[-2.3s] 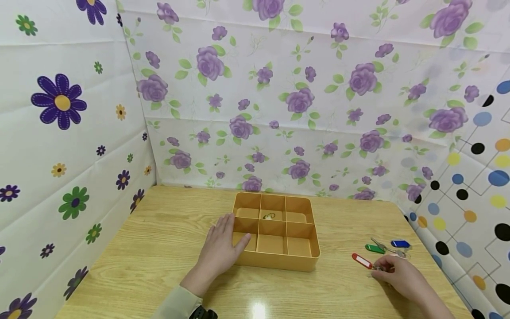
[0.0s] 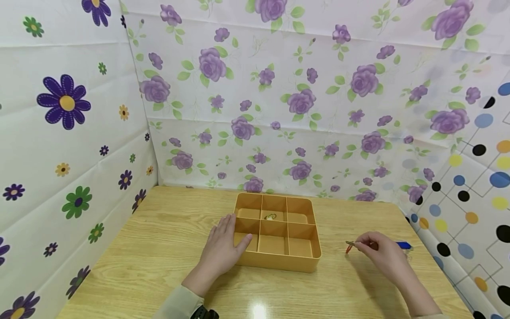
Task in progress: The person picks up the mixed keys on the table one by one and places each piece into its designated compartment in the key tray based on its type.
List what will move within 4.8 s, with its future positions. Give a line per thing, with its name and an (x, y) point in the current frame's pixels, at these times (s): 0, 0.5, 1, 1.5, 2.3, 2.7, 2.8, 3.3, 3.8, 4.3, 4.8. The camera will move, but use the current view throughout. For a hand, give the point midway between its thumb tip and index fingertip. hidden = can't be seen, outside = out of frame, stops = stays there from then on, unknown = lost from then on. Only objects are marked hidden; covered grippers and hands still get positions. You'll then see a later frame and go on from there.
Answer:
key with red tag: (349, 247) (344, 242) (333, 233) (324, 227) (312, 215) (309, 212) (308, 212) (304, 213) (305, 217) stops
right hand: (349, 242) (342, 235) (333, 228) (325, 222) (311, 210) (309, 207) (308, 206) (305, 206) (302, 208) stops

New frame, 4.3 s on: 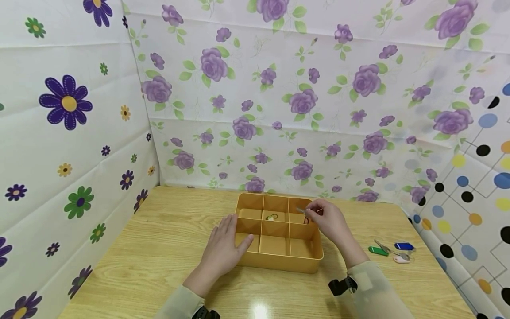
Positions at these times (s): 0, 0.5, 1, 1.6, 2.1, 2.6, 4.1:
right hand: (302, 210) (302, 210) (302, 210) (305, 212) (312, 214) (320, 218) (364, 235)

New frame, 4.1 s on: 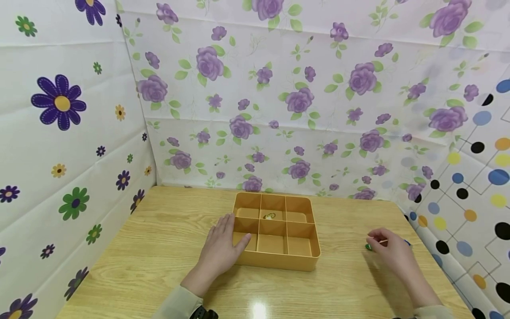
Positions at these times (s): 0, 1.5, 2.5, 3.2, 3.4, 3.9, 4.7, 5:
right hand: (361, 233) (401, 247) (406, 253) (398, 252) (397, 251) (398, 253) (401, 252) (398, 248)

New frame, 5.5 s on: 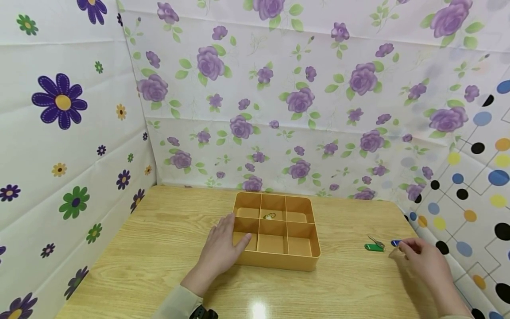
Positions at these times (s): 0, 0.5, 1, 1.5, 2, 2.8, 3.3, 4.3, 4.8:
key with pink tag: (394, 250) (387, 244) (376, 240) (360, 236) (349, 235) (332, 233) (326, 232) (313, 232) (304, 235)
right hand: (394, 239) (387, 234) (375, 231) (360, 228) (348, 227) (333, 224) (327, 224) (314, 224) (305, 228)

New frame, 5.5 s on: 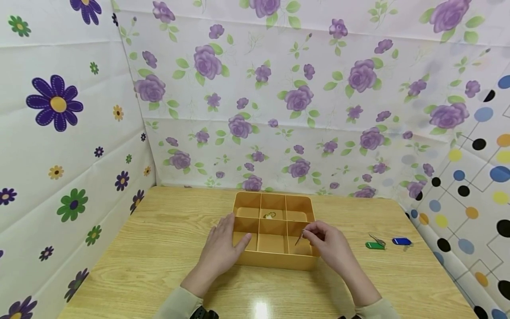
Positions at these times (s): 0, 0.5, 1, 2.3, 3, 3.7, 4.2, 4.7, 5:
right hand: (299, 231) (297, 232) (296, 233) (300, 231) (317, 227) (339, 227) (354, 225) (362, 225) (365, 226)

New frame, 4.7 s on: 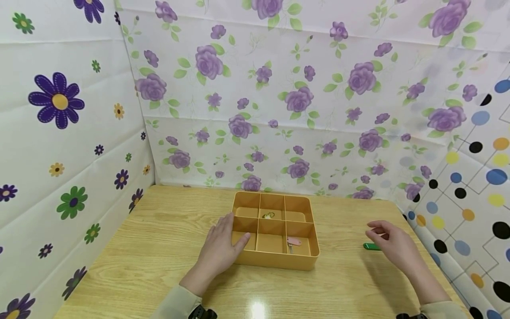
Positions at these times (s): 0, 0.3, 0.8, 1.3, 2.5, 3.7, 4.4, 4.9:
right hand: (360, 226) (363, 226) (369, 229) (371, 233) (370, 241) (367, 243) (369, 240) (372, 242)

